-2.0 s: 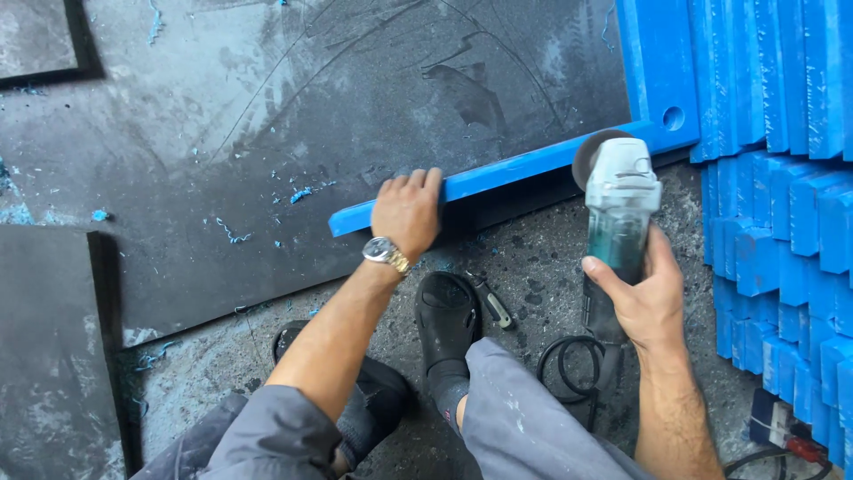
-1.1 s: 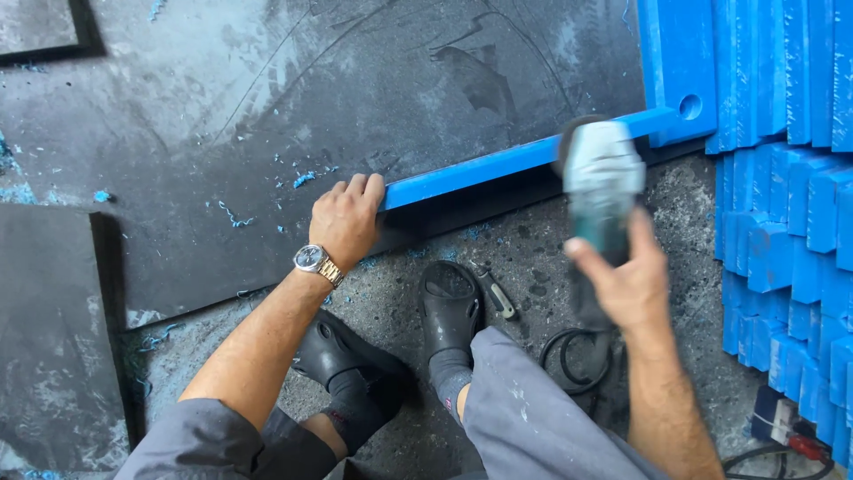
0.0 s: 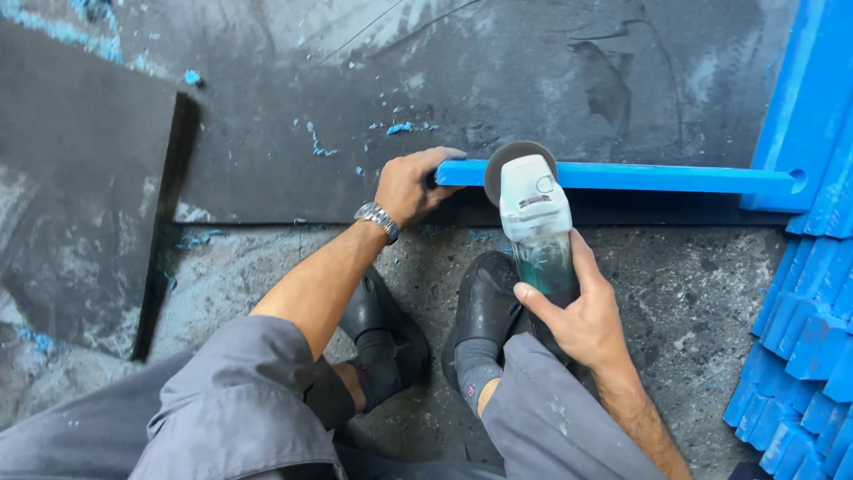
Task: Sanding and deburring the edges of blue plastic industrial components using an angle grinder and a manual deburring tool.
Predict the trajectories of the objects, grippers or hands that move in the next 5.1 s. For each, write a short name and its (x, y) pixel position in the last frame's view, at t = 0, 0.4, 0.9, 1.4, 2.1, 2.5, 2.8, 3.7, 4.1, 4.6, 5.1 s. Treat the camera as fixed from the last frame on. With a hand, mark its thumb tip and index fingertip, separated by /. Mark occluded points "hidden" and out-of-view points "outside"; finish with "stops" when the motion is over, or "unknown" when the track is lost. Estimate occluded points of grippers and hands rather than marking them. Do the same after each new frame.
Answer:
angle grinder: (540, 240) (597, 253) (644, 260) (647, 262) (550, 234) (505, 238) (503, 230) (745, 319) (758, 346) (830, 374) (829, 358)
blue plastic plank with two holes: (613, 177) (608, 180) (600, 175) (601, 174) (600, 177) (606, 176) (611, 175) (663, 91) (816, 62) (816, 104) (814, 96)
left hand: (456, 184)/(460, 154) (448, 188)/(457, 155) (449, 186)/(459, 154) (449, 183)/(457, 154) (455, 184)/(453, 154) (453, 180)/(458, 152) (453, 183)/(461, 152) (578, 119)/(521, 88) (741, 182)/outside (724, 189)/(826, 168) (726, 190)/(825, 162)
right hand: (529, 289)/(569, 227) (568, 289)/(609, 237) (605, 291)/(644, 246) (607, 296)/(648, 252) (529, 282)/(574, 218) (495, 294)/(530, 223) (492, 285)/(523, 217) (711, 347)/(715, 316) (705, 379)/(736, 339) (732, 405)/(834, 355) (727, 394)/(832, 344)

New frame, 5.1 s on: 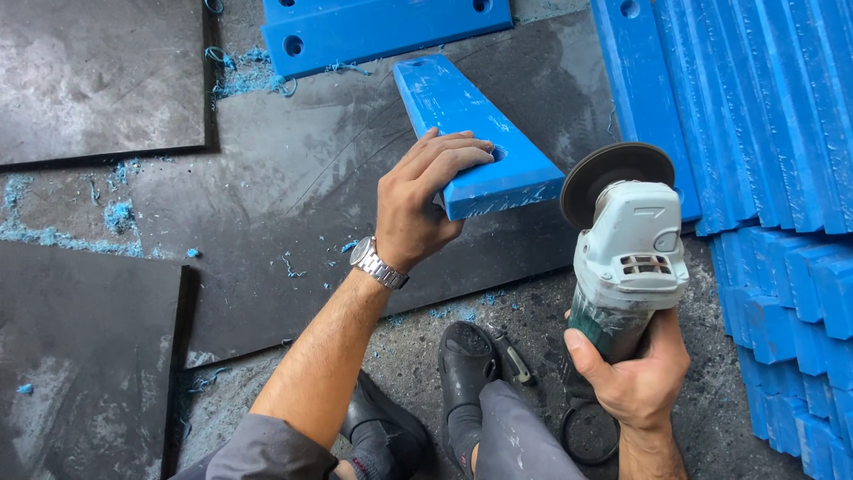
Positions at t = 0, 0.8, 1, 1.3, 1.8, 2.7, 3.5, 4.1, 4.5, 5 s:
angle grinder: (622, 280) (569, 281) (600, 273) (548, 285) (541, 286) (530, 286) (546, 330) (672, 325) (753, 331) (632, 292)
blue plastic plank with two holes: (469, 127) (457, 121) (465, 124) (463, 118) (444, 112) (447, 112) (460, 128) (466, 132) (452, 194) (429, 249)
left hand: (478, 189)/(489, 155) (482, 187)/(488, 152) (479, 183)/(487, 147) (491, 185)/(486, 145) (482, 195)/(480, 156) (487, 181)/(485, 141) (497, 222)/(499, 184) (477, 177)/(476, 138) (511, 202)/(517, 191) (496, 243)/(504, 223)
right hand: (569, 335)/(626, 271) (531, 343)/(580, 278) (544, 340)/(594, 276) (518, 354)/(563, 286) (513, 353)/(555, 283) (503, 349)/(547, 278) (540, 404)/(563, 327) (644, 371)/(659, 329) (731, 375)/(731, 331) (605, 305)/(629, 285)

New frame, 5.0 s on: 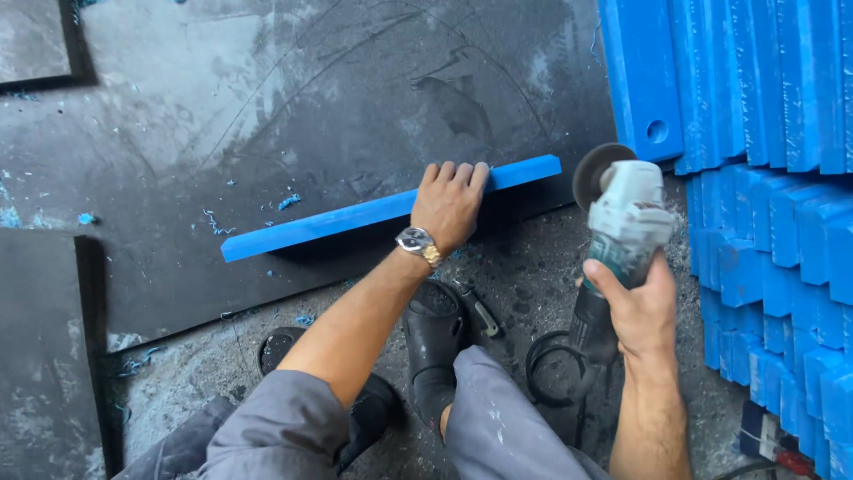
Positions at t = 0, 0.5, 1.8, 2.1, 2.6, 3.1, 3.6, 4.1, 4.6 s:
angle grinder: (617, 247) (599, 227) (634, 222) (633, 246) (536, 242) (543, 243) (397, 271) (381, 273) (416, 283)
blue plastic plank with two holes: (393, 207) (427, 199) (437, 204) (519, 187) (499, 188) (476, 191) stops
left hand: (469, 195)/(477, 172) (312, 244)/(304, 219) (322, 246)/(317, 228) (398, 234)/(395, 218) (370, 249)/(372, 216) (355, 245)/(356, 215) (349, 243)/(347, 217) stops
right hand: (589, 263)/(613, 238) (570, 237)/(600, 216) (599, 233)/(631, 219) (611, 252)/(630, 235) (508, 268)/(544, 237) (511, 264)/(541, 232) (388, 318)/(414, 268) (380, 316)/(405, 264) (410, 322)/(425, 269)

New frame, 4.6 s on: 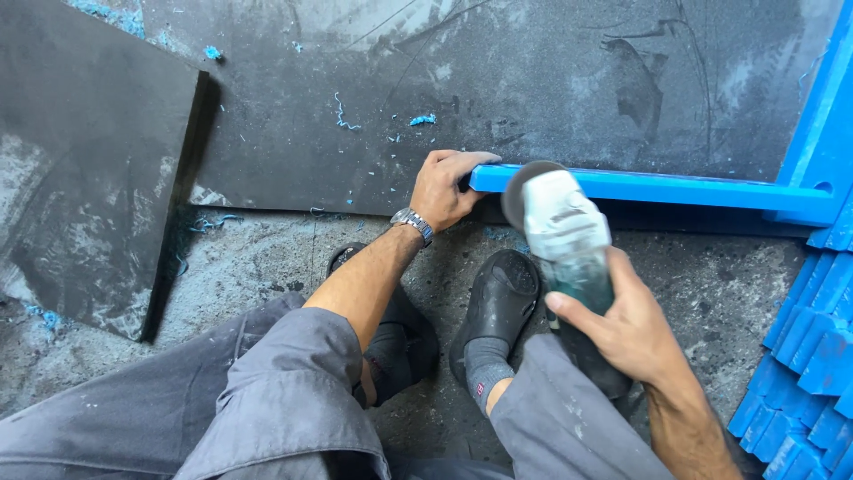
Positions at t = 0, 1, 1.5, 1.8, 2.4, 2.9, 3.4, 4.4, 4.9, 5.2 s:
angle grinder: (570, 260) (696, 285) (610, 258) (676, 268) (751, 298) (697, 276) (762, 311) outside outside outside
blue plastic plank with two holes: (653, 189) (693, 197) (610, 172) (607, 173) (595, 174) (596, 178) (613, 109) outside outside outside
left hand: (485, 186)/(496, 158) (540, 195)/(546, 163) (456, 183)/(469, 155) (457, 191)/(472, 153) (453, 182)/(459, 155) (452, 189)/(468, 147) (478, 165)/(470, 135) outside outside outside
right hand: (556, 297)/(579, 249) (681, 297)/(692, 277) (596, 290)/(622, 244) (650, 293)/(669, 259) (747, 305)/(752, 289) (674, 298)/(686, 269) (756, 311)/(756, 298) outside outside outside

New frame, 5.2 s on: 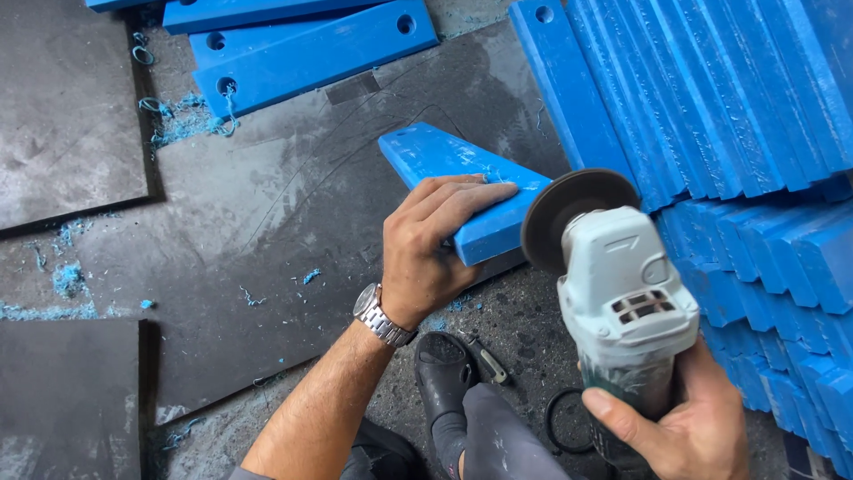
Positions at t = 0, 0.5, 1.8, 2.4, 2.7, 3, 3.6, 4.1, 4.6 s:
angle grinder: (622, 313) (597, 323) (703, 316) (587, 367) (684, 344) (682, 342) (585, 320) (559, 308) (542, 311)
blue plastic plank with two holes: (469, 180) (459, 175) (461, 190) (471, 189) (465, 195) (454, 218) (380, 228) (368, 221) (365, 230)
left hand: (504, 232)/(509, 188) (512, 238)/(510, 186) (508, 242)/(510, 197) (524, 261)/(526, 214) (517, 262)/(527, 222) (496, 298)/(502, 258) (314, 337)/(336, 327) (322, 326)/(319, 324) (334, 347)/(329, 316)
right hand: (598, 396)/(635, 303) (572, 399)/(620, 305) (681, 376)/(707, 312) (603, 458)/(610, 358) (666, 433)/(678, 352) (669, 384)/(677, 329) (594, 354)/(577, 318) (572, 346)/(565, 309) (555, 347)/(550, 308)

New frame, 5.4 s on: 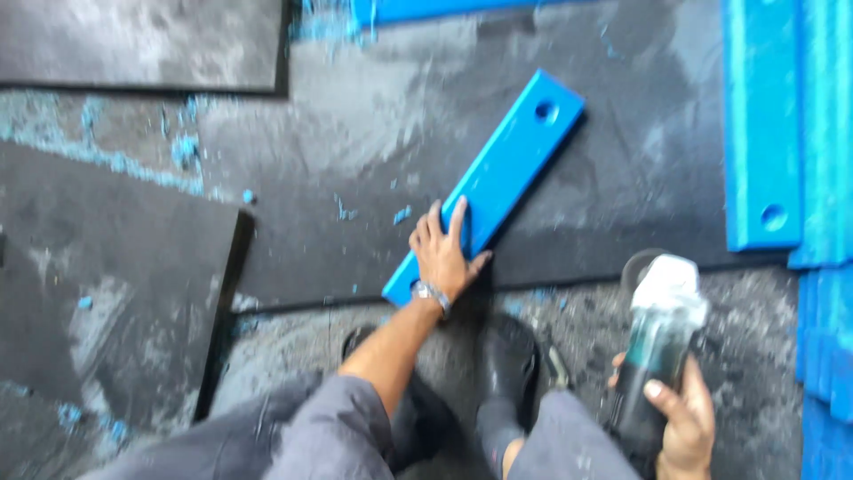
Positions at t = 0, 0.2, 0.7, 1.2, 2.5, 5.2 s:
angle grinder: (657, 347) (648, 345) (653, 341) (688, 341) (694, 359) hidden
blue plastic plank with two holes: (486, 187) (483, 161) outside stops
blue plastic plank with two holes: (762, 113) (762, 113) (762, 113) (762, 113) (746, 127) (495, 154)
left hand: (486, 262)/(464, 207) (470, 230)/(462, 172) (490, 105)/(485, 92) (515, 294)/(513, 285) (529, 292)/(523, 284) (481, 165)/(489, 143)
right hand: (656, 386)/(654, 337) (644, 386)/(641, 338) (639, 371)/(651, 327) (643, 371)/(702, 349) (694, 227)/(741, 217) (602, 281)/(569, 239)

